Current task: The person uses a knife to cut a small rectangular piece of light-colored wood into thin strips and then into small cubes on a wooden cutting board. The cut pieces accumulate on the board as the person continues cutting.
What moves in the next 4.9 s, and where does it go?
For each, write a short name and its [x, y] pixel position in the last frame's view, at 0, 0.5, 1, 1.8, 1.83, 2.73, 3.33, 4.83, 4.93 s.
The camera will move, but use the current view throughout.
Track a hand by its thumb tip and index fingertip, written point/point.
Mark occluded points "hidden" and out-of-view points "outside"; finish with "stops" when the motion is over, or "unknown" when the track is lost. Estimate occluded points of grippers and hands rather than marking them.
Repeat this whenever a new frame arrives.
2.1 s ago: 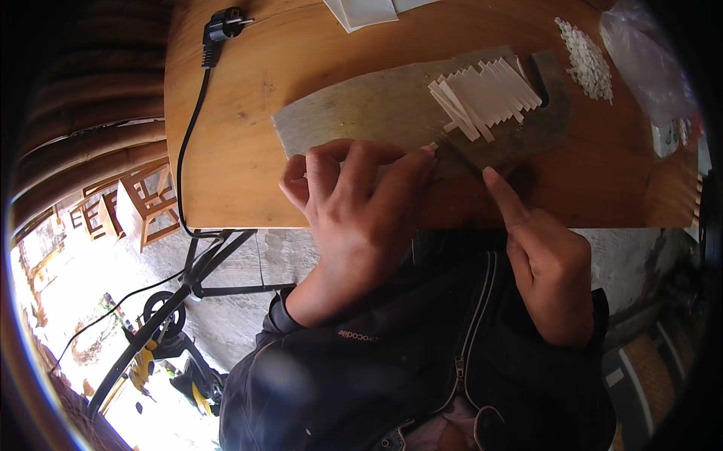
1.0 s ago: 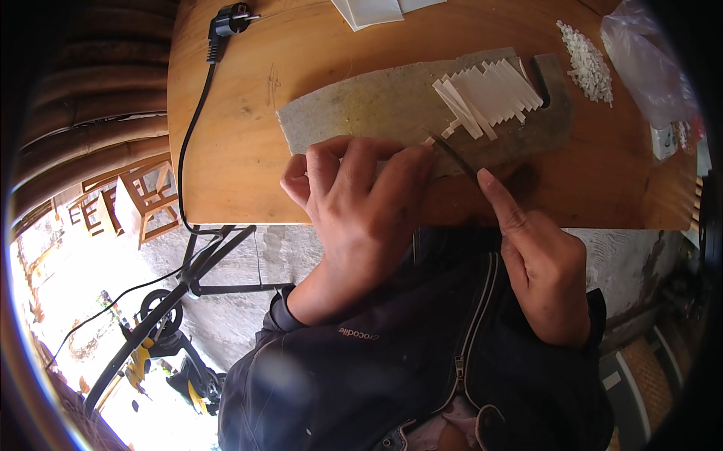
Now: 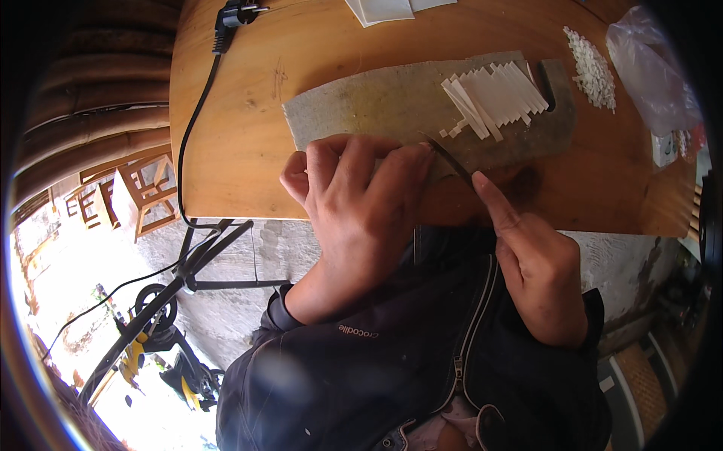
knife with blue handle: [470, 180] [469, 177] [463, 180] [458, 180] [458, 180] [459, 181] [453, 182] [563, 172] [561, 171]
left hand: [416, 164]/[419, 150] [411, 163]/[410, 154] [413, 159]/[410, 151] [407, 166]/[412, 156] [407, 166]/[412, 156] [410, 185]/[414, 158] [411, 183]/[414, 158] [450, 119]/[444, 112] [448, 106]/[437, 102]
right hand: [499, 243]/[479, 176] [499, 237]/[479, 172] [493, 243]/[470, 177] [489, 242]/[464, 176] [489, 243]/[464, 176] [499, 240]/[468, 180] [491, 247]/[461, 185] [563, 199]/[572, 153] [561, 200]/[569, 153]

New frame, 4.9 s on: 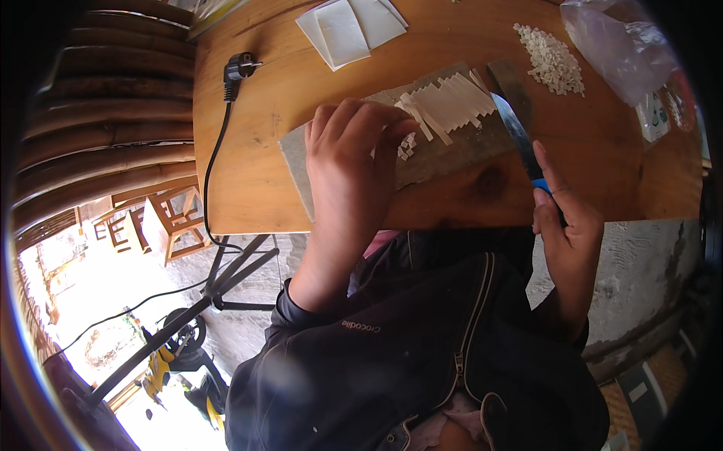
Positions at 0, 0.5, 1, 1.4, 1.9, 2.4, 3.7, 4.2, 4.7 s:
knife with blue handle: [532, 166] [420, 174] [454, 166] [441, 168] [429, 169] [430, 176] [431, 175] [417, 176] [419, 183]
thin pale wood strip: [416, 120] [330, 123] [377, 158] [379, 159] [381, 159] [376, 159] [371, 160] stops
left hand: [407, 126]/[395, 124] [312, 137]/[307, 134] [375, 174]/[369, 153] [389, 172]/[394, 147] [389, 177]/[394, 151] [389, 181]/[384, 152] [387, 185]/[378, 159] stops
right hand: [538, 194]/[536, 146] [468, 217]/[427, 168] [484, 195]/[449, 144] [481, 210]/[434, 155] [464, 222]/[424, 161] [463, 221]/[424, 158] [464, 222]/[426, 160] [463, 228]/[417, 172] [458, 233]/[415, 176]

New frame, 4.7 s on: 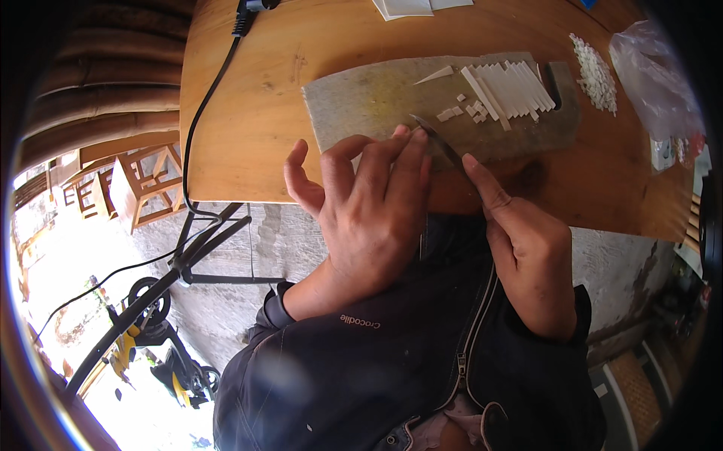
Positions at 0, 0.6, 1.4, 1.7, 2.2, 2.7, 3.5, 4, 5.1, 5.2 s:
knife with blue handle: [461, 165] [461, 165] [455, 171] [450, 167] [444, 170] [442, 166] [504, 155] [516, 171] [482, 166] [481, 167]
thin pale wood strip: [412, 133] [407, 137] [403, 139] [403, 140] [397, 138] hidden hidden hidden hidden hidden
tapered pale wood sliver: [436, 74] [436, 74] [436, 74] [436, 74] [436, 74] [436, 74] [436, 76] [416, 109] [436, 132] [436, 133]
left hand: [418, 164]/[415, 134] [411, 173]/[408, 139] [407, 174]/[403, 145] [406, 175]/[405, 147] [399, 176]/[399, 147] [399, 177]/[399, 147] [411, 103]/[411, 82] [400, 119]/[390, 106] [429, 176]/[441, 130] [430, 178]/[441, 131]
right hand: [488, 223]/[466, 156] [496, 218]/[466, 159] [485, 228]/[461, 161] [481, 230]/[455, 164] [479, 230]/[452, 167] [476, 225]/[451, 162] [517, 193]/[514, 137] [526, 203]/[526, 149] [506, 218]/[484, 151] [500, 220]/[481, 152]

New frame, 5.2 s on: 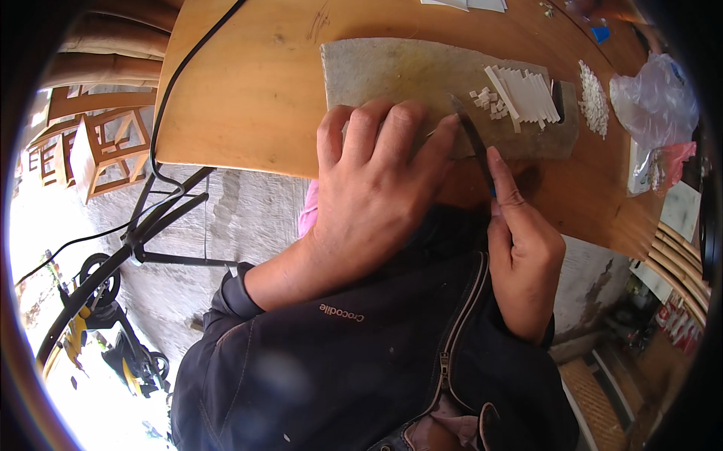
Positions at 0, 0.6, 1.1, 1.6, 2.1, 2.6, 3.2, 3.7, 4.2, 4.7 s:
knife with blue handle: [483, 162] [487, 166] [476, 165] [482, 169] [470, 165] [474, 169] [469, 169] stops
tapered pale wood sliver: [452, 121] [449, 119] [446, 120] [445, 119] [442, 122] [439, 123] [437, 126] [432, 129] [436, 127] hidden
left hand: [429, 166]/[453, 120] [425, 167]/[443, 123] [421, 166]/[441, 124] [412, 170]/[439, 125] [418, 175]/[434, 127] [409, 169]/[431, 130] [409, 169]/[431, 130] [405, 169]/[427, 133] [403, 172]/[426, 135] [411, 168]/[430, 132]
right hand: [492, 217]/[491, 147] [506, 219]/[496, 155] [498, 222]/[484, 156] [495, 228]/[493, 158] [493, 229]/[481, 159] [488, 226]/[488, 158] [493, 231]/[479, 163] [483, 229]/[479, 164] [487, 227]/[480, 160] [493, 230]/[476, 166]

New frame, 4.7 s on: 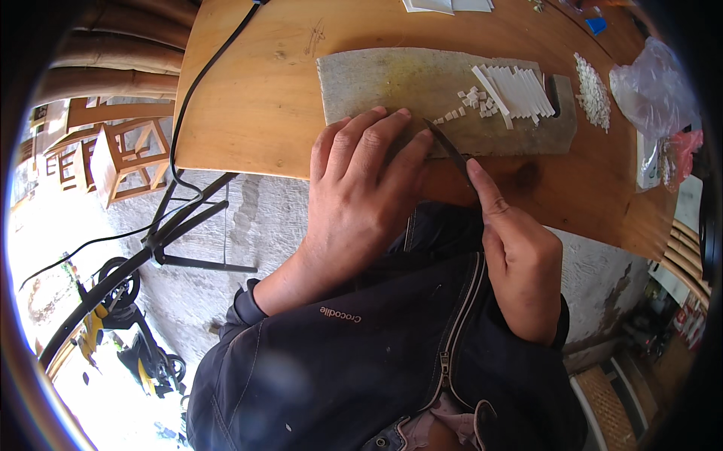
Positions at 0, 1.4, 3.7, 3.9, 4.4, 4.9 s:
knife with blue handle: [463, 167] [554, 172] [495, 158] [489, 154] [483, 144] [495, 157]
thin pale wood strip: [491, 90] [483, 84] [437, 120] stops
left hand: [409, 170]/[424, 135] [470, 108]/[493, 95] [430, 142]/[453, 116] [434, 141]/[455, 116] [430, 141]/[453, 117] [428, 144]/[449, 118]
right hand: [494, 229]/[470, 165] [555, 204]/[564, 156] [503, 211]/[505, 140] [498, 211]/[499, 137] [498, 209]/[492, 140] [514, 210]/[504, 145]

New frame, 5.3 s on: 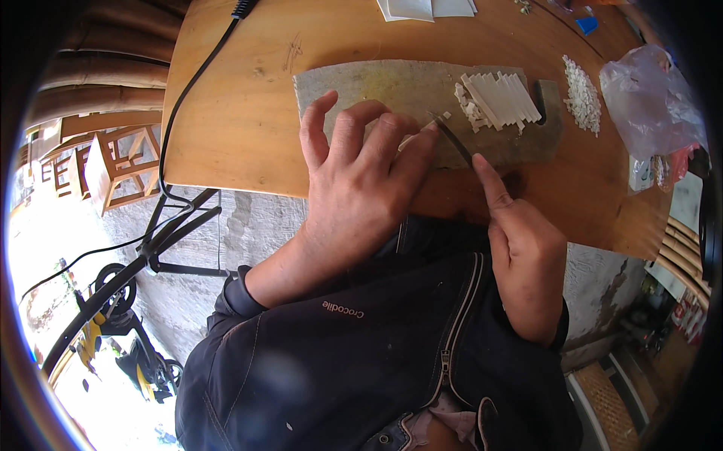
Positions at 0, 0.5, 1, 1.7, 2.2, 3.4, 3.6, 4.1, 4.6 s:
left hand: [409, 155]/[429, 130] [405, 160]/[425, 132] [398, 165]/[419, 137] [393, 167]/[413, 139] [402, 154]/[398, 142] [403, 159]/[411, 136] [402, 158]/[412, 134] [405, 161]/[413, 140] [405, 160]/[412, 143]
right hand: [496, 223]/[478, 157] [490, 223]/[475, 159] [491, 216]/[477, 157] [492, 216]/[472, 160] [492, 220]/[474, 160] [489, 223]/[475, 158] [482, 225]/[471, 161] [487, 224]/[467, 160] [481, 229]/[467, 163]

